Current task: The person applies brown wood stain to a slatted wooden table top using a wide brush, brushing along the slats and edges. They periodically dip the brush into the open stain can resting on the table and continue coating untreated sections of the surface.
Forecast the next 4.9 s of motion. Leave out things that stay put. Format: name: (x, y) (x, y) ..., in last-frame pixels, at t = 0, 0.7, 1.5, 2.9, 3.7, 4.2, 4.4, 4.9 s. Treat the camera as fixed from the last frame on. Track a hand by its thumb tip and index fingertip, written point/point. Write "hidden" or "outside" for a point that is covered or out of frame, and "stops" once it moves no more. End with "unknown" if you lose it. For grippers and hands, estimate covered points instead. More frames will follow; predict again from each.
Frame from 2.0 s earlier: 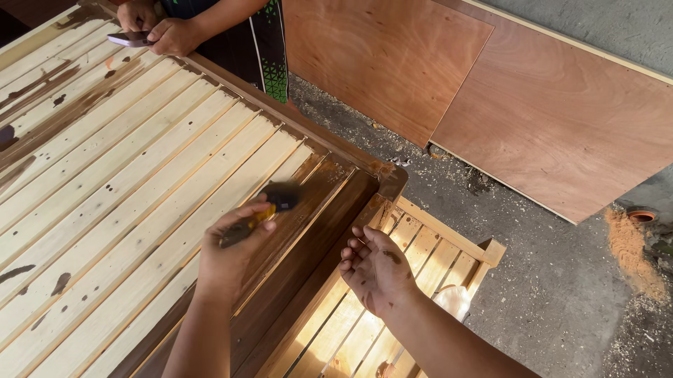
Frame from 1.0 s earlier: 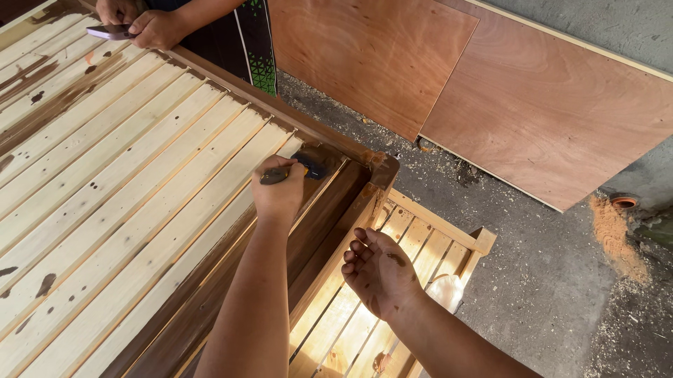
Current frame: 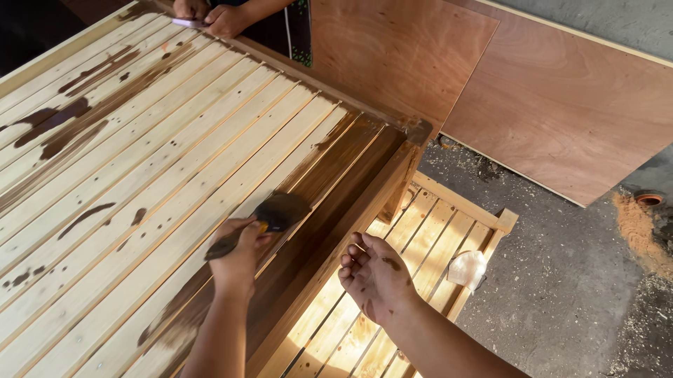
wide paintbrush with dark bristles and yellow-black handle: (260, 225) (341, 152) (338, 153) outside (172, 306) outside (166, 333) outside
left hand: (256, 225)/(255, 222) (345, 146)/(346, 144) (337, 148)/(337, 147) outside (173, 289)/(177, 296) outside (164, 326)/(163, 332) outside
right hand: (366, 235)/(357, 242) (418, 188)/(408, 193) (412, 182)/(404, 188) (251, 280)/(244, 291) (269, 253)/(261, 250) (224, 272)/(223, 252) (224, 263)/(224, 249) (199, 264)/(208, 252)

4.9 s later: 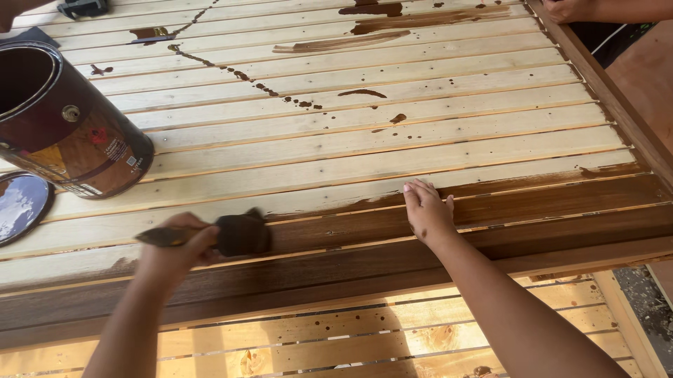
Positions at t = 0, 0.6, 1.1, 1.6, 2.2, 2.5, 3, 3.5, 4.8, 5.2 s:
wide paintbrush with dark bristles and yellow-black handle: (207, 236) (354, 231) (230, 244) (277, 235) (308, 223) (438, 197) (613, 177) (549, 193) (151, 244) (106, 261)
left hand: (216, 230)/(211, 232) (365, 246)/(362, 234) (236, 233)/(237, 233) (277, 229)/(277, 230) (308, 217)/(309, 218) (439, 186)/(440, 186) (628, 162)/(623, 168) (562, 186)/(554, 192) (154, 254)/(166, 235) (107, 252)/(117, 246)
right hand: (403, 184)/(404, 181) (419, 179)/(416, 174) (417, 180)/(412, 174) (410, 183)/(405, 178) (442, 182)/(435, 178) (511, 194)/(502, 187) (633, 231)/(619, 222) (597, 214)/(588, 204) (318, 220)/(319, 208) (288, 225)/(288, 212)

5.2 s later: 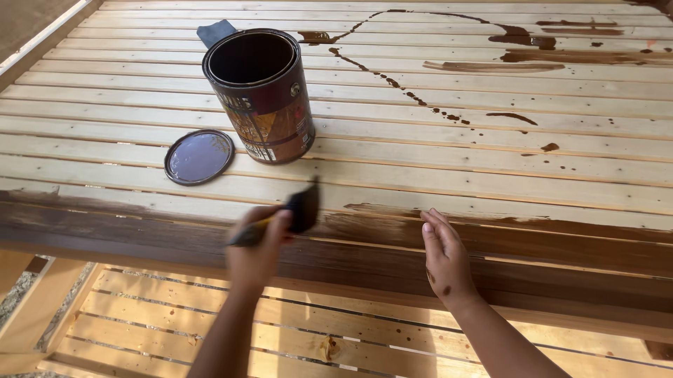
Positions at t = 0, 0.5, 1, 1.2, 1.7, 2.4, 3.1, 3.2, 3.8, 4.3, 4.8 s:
wide paintbrush with dark bristles and yellow-black handle: (278, 218) (201, 165) (186, 152) (197, 161) (169, 230) (258, 232) (315, 206) (378, 212) (234, 205) (322, 224) (400, 226)
left hand: (283, 211)/(284, 208) (205, 167)/(199, 157) (190, 157)/(190, 149) (197, 164)/(196, 156) (172, 239)/(168, 220) (260, 241)/(264, 229) (321, 206)/(318, 208) (383, 217)/(376, 219) (233, 204)/(232, 202) (332, 233)/(328, 225) (414, 220)/(407, 220)
right hand: (427, 227)/(421, 215) (397, 221)/(395, 209) (379, 210)/(378, 199) (378, 212)/(377, 202) (367, 211)/(366, 202) (370, 210)/(368, 200) (414, 216)/(408, 206) (434, 220)/(427, 209) (435, 219)/(427, 208) (467, 231)/(455, 219) (478, 239)/(467, 227)

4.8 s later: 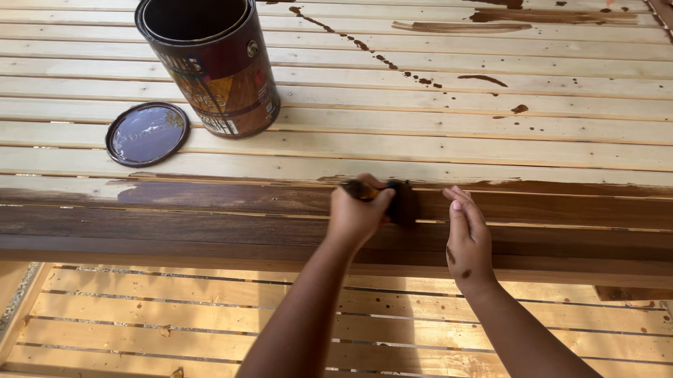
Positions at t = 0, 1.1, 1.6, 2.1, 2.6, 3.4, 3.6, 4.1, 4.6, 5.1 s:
wide paintbrush with dark bristles and yellow-black handle: (379, 197) (239, 187) (223, 190) (246, 198) (208, 199) (139, 140) (167, 154) (153, 201) (313, 195) (280, 192)
left hand: (392, 190)/(385, 191) (244, 181)/(238, 187) (242, 183)/(238, 188) (250, 190)/(243, 189) (224, 194)/(219, 193) (146, 150)/(138, 139) (169, 157)/(166, 142) (162, 199)/(167, 189) (322, 196)/(324, 192) (293, 187)/(289, 196)
right hand: (456, 205)/(444, 193) (386, 216)/(382, 202) (387, 212)/(382, 197) (395, 212)/(389, 199) (384, 205)/(380, 193) (382, 206)/(378, 193) (385, 209)/(381, 195) (404, 218)/(400, 206) (435, 243)/(430, 228) (453, 246)/(447, 229)

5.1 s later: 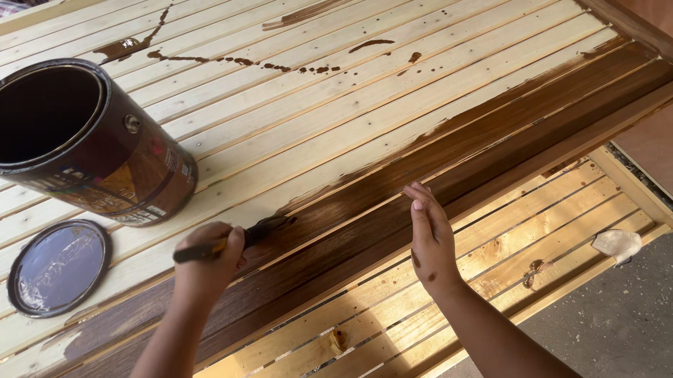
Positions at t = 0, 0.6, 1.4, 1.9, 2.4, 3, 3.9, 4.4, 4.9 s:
wide paintbrush with dark bristles and yellow-black handle: (236, 240) (258, 252) (414, 176) (245, 272) outside (392, 192) (224, 281) outside (33, 260)
left hand: (246, 228)/(246, 238) (271, 259)/(272, 247) (422, 185)/(418, 176) (251, 280)/(252, 266) (19, 372)/(28, 377) (400, 185)/(394, 182) (230, 285)/(229, 278) outside (33, 242)/(33, 249)
right hand: (417, 202)/(404, 190) (415, 201)/(402, 187) (458, 198)/(444, 186) (392, 204)/(380, 193) (364, 204)/(349, 192) (469, 174)/(450, 165) (317, 210)/(304, 202) (200, 257)/(204, 236) (155, 284)/(167, 229)

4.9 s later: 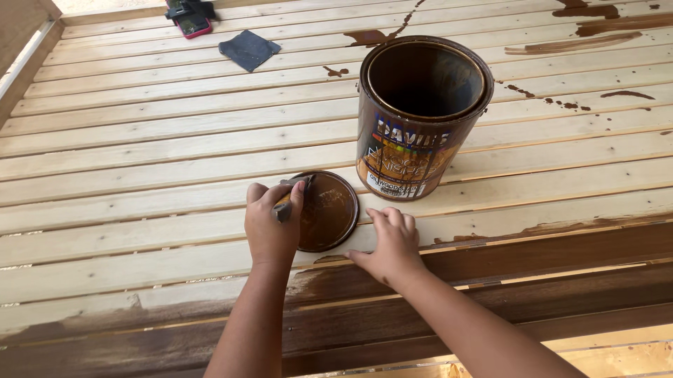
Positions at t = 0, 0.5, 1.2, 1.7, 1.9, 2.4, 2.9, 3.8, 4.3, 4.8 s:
wide paintbrush with dark bristles and yellow-black handle: (292, 198) (313, 183) (216, 219) (110, 330) (156, 302) (334, 304) (20, 327) outside outside outside
left hand: (303, 184)/(292, 188) (318, 169)/(310, 177) (221, 199)/(227, 212) (124, 310)/(122, 311) (163, 297)/(149, 299) (339, 296)/(331, 309) (30, 317)/(20, 323) outside outside outside
right hand: (349, 256)/(371, 209) (336, 237)/(360, 203) (338, 240)/(361, 204) (373, 253)/(378, 223) (378, 260)/(382, 230) (369, 266)/(371, 239) (265, 275)/(267, 246) (197, 295)/(201, 263) (143, 314)/(145, 283) (118, 312)/(124, 283)

